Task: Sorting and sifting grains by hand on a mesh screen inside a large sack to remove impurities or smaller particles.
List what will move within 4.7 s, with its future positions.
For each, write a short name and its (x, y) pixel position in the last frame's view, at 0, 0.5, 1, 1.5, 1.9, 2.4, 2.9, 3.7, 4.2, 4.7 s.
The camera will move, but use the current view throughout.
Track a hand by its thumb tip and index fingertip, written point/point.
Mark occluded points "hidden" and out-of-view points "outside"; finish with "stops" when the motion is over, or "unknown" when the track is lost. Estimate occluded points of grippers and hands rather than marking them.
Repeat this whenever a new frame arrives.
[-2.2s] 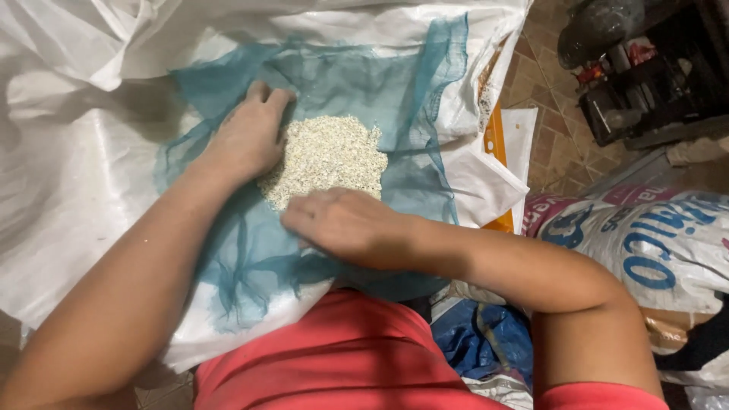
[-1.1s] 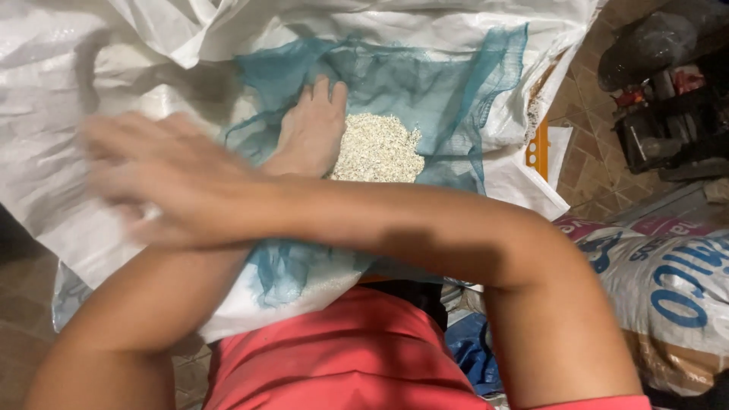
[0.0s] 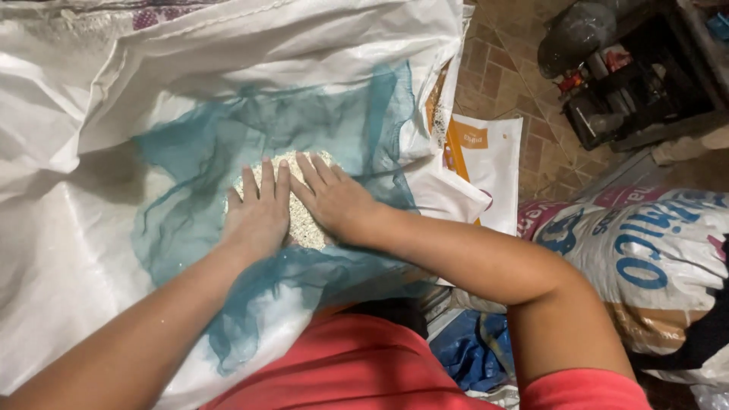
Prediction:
left hand: (286, 240)/(282, 166) (271, 232)/(265, 191) (272, 195)/(263, 162) (268, 158)/(273, 160) (260, 149)/(267, 171) (273, 228)/(255, 164) (275, 218)/(268, 183) (256, 173)/(266, 167) (253, 214)/(259, 165) (257, 193)/(267, 174)
right hand: (329, 239)/(289, 174) (321, 194)/(299, 175) (286, 183)/(280, 157) (286, 146)/(283, 148) (291, 117)/(300, 165) (300, 226)/(287, 154) (307, 202)/(285, 175) (279, 142)/(274, 147) (275, 202)/(285, 161) (299, 172)/(275, 166)

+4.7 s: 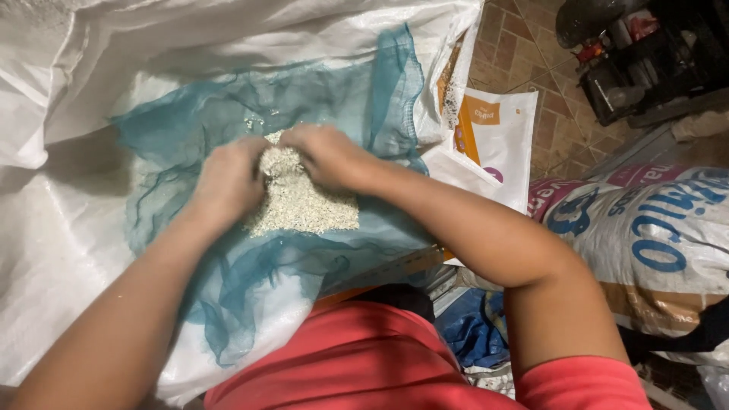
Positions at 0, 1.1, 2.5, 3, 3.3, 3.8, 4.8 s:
pile of pale cracked grains: (296, 194) (297, 193) (290, 189) (289, 197) (277, 201) (278, 205) (297, 156)
left hand: (259, 172)/(269, 153) (267, 173)/(268, 162) (276, 207)/(263, 150) (274, 209)/(267, 181) (265, 161)/(264, 149) (271, 129)/(247, 59) (255, 122)/(222, 63)
right hand: (302, 151)/(276, 144) (309, 159)/(290, 151) (286, 207)/(287, 149) (305, 197)/(297, 177) (283, 204)/(278, 189) (276, 198)/(275, 179) (287, 202)/(273, 195)

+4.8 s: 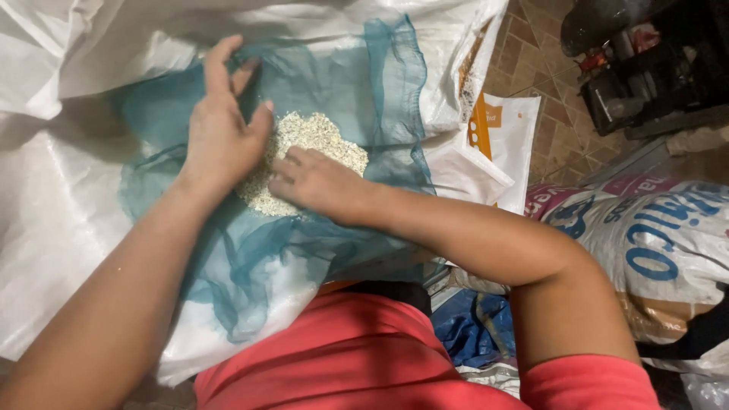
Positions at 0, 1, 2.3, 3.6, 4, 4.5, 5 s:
pile of pale cracked grains: (305, 146) (351, 179) (319, 165) (263, 119) (250, 101) (241, 126) (250, 142)
teal mesh cloth: (305, 95) (367, 96) (297, 86) (297, 86) (297, 86) (239, 46) (209, 24)
left hand: (267, 107)/(238, 43) (331, 142)/(370, 95) (295, 182)/(298, 145) (242, 100)/(222, 55) (264, 144)/(259, 124) (263, 214)/(308, 187) (232, 141)/(222, 106)
right hand: (292, 192)/(278, 184) (344, 164)/(360, 136) (335, 173)/(324, 139) (292, 131)/(267, 95) (291, 125)/(268, 88) (277, 118)/(253, 93) (259, 132)/(242, 102)

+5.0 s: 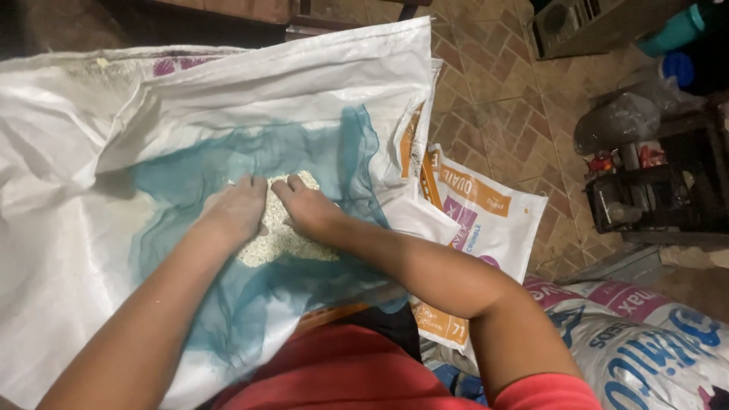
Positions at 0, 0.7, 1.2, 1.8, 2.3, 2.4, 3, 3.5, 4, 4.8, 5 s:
pile of pale cracked grains: (277, 228) (273, 238) (282, 243) (282, 232) (284, 231) (284, 231) (278, 226) (286, 233) stops
left hand: (261, 225)/(258, 190) (261, 240)/(258, 200) (266, 243)/(268, 211) (252, 215)/(265, 192) (217, 225)/(250, 212) (230, 222)/(226, 226) (265, 234)/(267, 230) (264, 204)/(238, 228) (263, 257)/(258, 204) (255, 215)/(240, 226) (266, 209)/(235, 240)
right hand: (287, 221)/(278, 193) (282, 245)/(272, 218) (296, 221)/(273, 206) (297, 195)/(279, 172) (322, 187)/(287, 180) (302, 185)/(292, 177) (295, 233)/(291, 233) (285, 189)/(307, 198) (292, 262)/(267, 205) (295, 203)/(302, 192) (284, 195)/(302, 205)

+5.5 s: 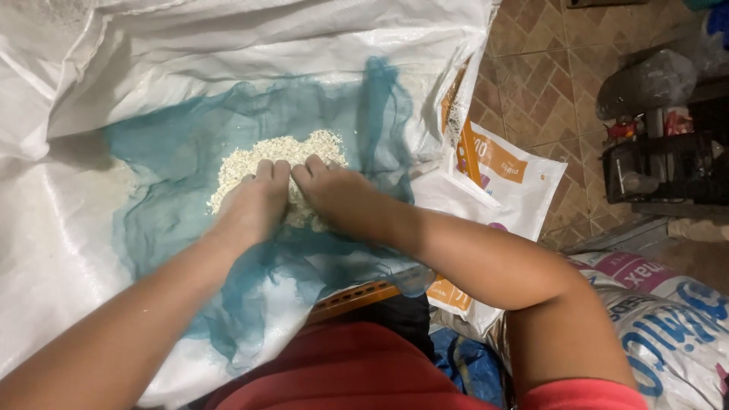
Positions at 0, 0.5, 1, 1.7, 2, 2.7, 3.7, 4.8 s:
pile of pale cracked grains: (285, 171) (294, 192) (293, 201) (294, 193) stops
left hand: (278, 200)/(277, 179) (259, 179)/(260, 174) (271, 179)/(259, 158) (261, 178)/(268, 173) (257, 173)/(248, 175) (259, 205)/(257, 166) (249, 163)/(256, 161) (256, 193)/(268, 177)
right hand: (317, 185)/(308, 180) (300, 155)/(308, 148) (285, 174)/(289, 154) (299, 160)/(289, 149) (304, 157)/(319, 149) (314, 176)/(283, 154) (301, 147)/(296, 150) (304, 181)/(297, 177)

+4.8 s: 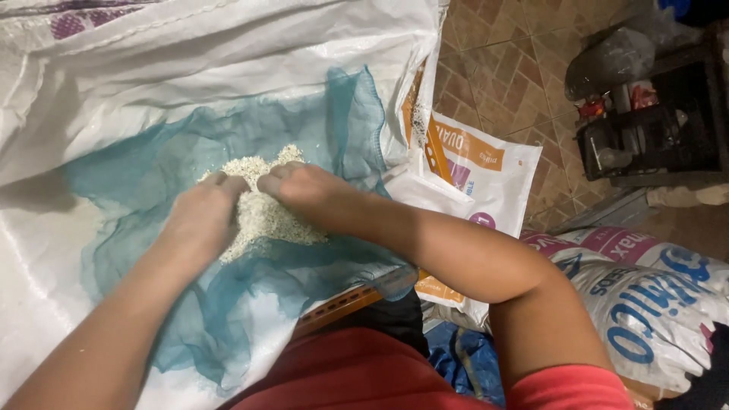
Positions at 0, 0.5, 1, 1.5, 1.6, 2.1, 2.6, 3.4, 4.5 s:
pile of pale cracked grains: (262, 208) (261, 207) (262, 207) (263, 208) (259, 208) (259, 207) (244, 207) (248, 209) (268, 210)
left hand: (229, 211)/(240, 194) (220, 188)/(224, 187) (241, 218)/(244, 172) (228, 189)/(238, 175) (230, 178)/(225, 171) (217, 179)/(232, 170) (207, 197)/(224, 174) (210, 204)/(221, 178) (227, 192)/(235, 182)
right hand: (275, 194)/(268, 191) (266, 177)/(258, 166) (288, 203)/(258, 175) (280, 166)/(264, 157) (269, 169)/(270, 154) (273, 166)/(260, 162) (259, 222)/(239, 179) (264, 191)/(237, 187) (282, 177)/(265, 166)

